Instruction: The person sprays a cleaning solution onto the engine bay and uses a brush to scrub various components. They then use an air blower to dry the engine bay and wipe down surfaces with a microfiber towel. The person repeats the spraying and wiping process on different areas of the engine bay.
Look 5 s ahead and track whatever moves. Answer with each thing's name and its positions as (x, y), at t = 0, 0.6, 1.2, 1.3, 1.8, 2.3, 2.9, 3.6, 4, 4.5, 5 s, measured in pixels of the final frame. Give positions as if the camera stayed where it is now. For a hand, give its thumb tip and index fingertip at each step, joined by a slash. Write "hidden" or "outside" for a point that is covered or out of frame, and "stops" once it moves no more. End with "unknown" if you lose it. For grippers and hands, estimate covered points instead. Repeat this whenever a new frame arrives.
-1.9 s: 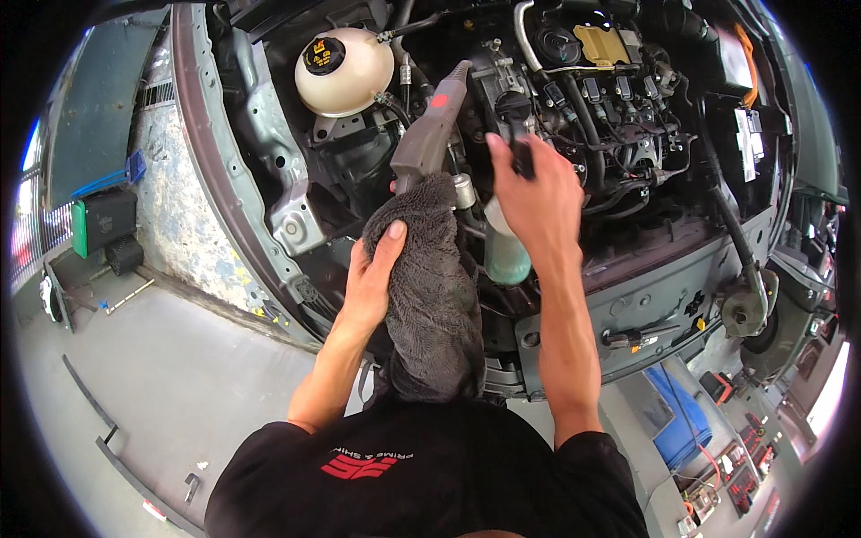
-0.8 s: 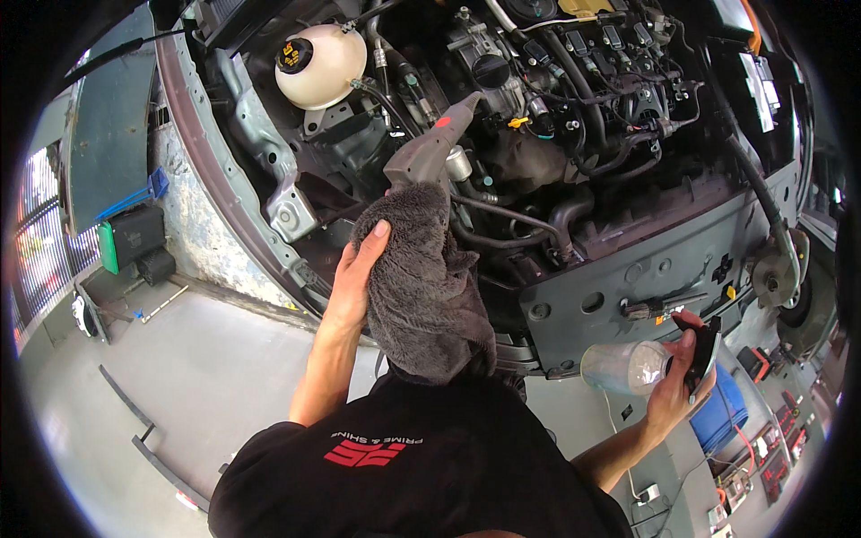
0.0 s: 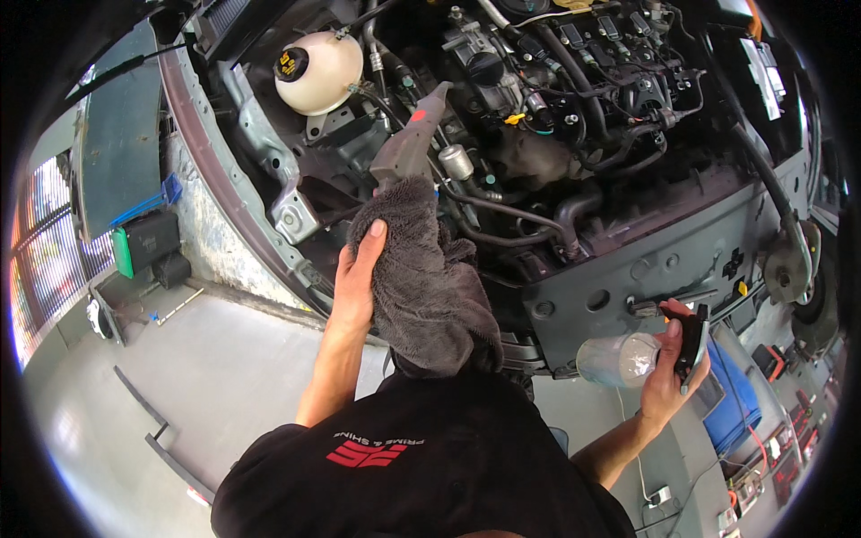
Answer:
grey nozzle gun wrapped in a grey towel: (410, 235) (452, 247) (452, 220) (453, 219) (483, 229) (536, 286) (559, 230) (542, 194) (544, 190) (551, 195) (560, 188)
clear spray bottle with black trigger: (636, 359) (572, 232) (545, 184) (544, 181) (619, 291) (683, 424) (716, 337) (615, 169) (610, 164) (617, 169) (733, 271)
left hand: (379, 224)/(405, 214) (422, 238)/(448, 228) (425, 210)/(447, 203) (426, 209)/(449, 200) (473, 183)/(495, 183) (535, 259)/(528, 230) (571, 164)/(560, 166) (538, 150)/(534, 154) (542, 148)/(541, 156) (550, 150)/(547, 157) (574, 123)/(576, 136)
right hand: (676, 321)/(673, 305) (576, 141)/(583, 153) (544, 97)/(558, 117) (543, 98)/(557, 117) (663, 216)/(644, 211) (725, 421)/(714, 372) (750, 273)/(735, 263) (597, 89)/(612, 101) (590, 87)/(607, 102) (596, 88)/(615, 106) (770, 210)/(753, 194)

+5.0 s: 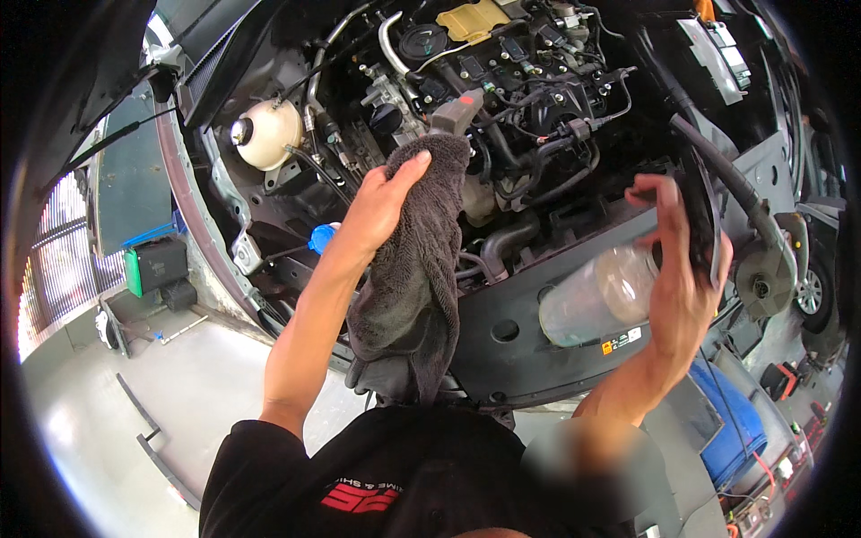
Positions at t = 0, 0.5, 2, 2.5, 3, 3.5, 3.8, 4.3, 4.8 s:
grey nozzle gun wrapped in a grey towel: (422, 221) (438, 240) (432, 245) (432, 236) (443, 223) (451, 206) (447, 207) (351, 241) (373, 169)
clear spray bottle with black trigger: (619, 285) (640, 390) (640, 399) (714, 384) (695, 280) (680, 289) stops
left hand: (425, 157)/(444, 169) (441, 179)/(453, 183) (420, 180)/(439, 179) (414, 183)/(425, 176) (433, 166)/(442, 162) (446, 142)/(460, 144) (440, 142)/(455, 143) (308, 190)/(334, 185) (344, 77)/(365, 94)
right hand: (665, 193)/(647, 181) (678, 320)/(664, 313) (711, 350)/(697, 335) (773, 395)/(772, 359) (734, 258)/(745, 252) (700, 267)/(732, 260) (693, 273)/(730, 264) (688, 273)/(726, 257) (688, 274)/(726, 252)

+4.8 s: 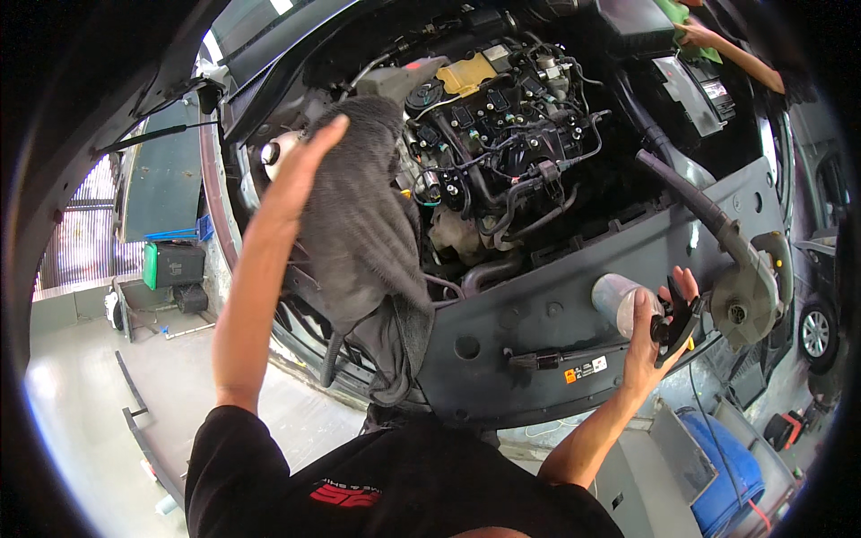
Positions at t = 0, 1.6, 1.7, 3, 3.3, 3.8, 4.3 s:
grey nozzle gun wrapped in a grey towel: (357, 188) (428, 200) (430, 199) (439, 184) (433, 181) stops
clear spray bottle with black trigger: (632, 309) (633, 316) (633, 317) (582, 180) (569, 158) (562, 148) (567, 152)
left hand: (340, 120)/(358, 133) (420, 164)/(434, 166) (420, 165)/(434, 166) (440, 137)/(456, 140) (432, 135)/(450, 138) stops
right hand: (642, 295)/(685, 274) (642, 314)/(679, 293) (642, 314)/(679, 293) (549, 137)/(548, 137) (538, 125)/(539, 127) (532, 113)/(535, 111) (534, 115)/(538, 118)

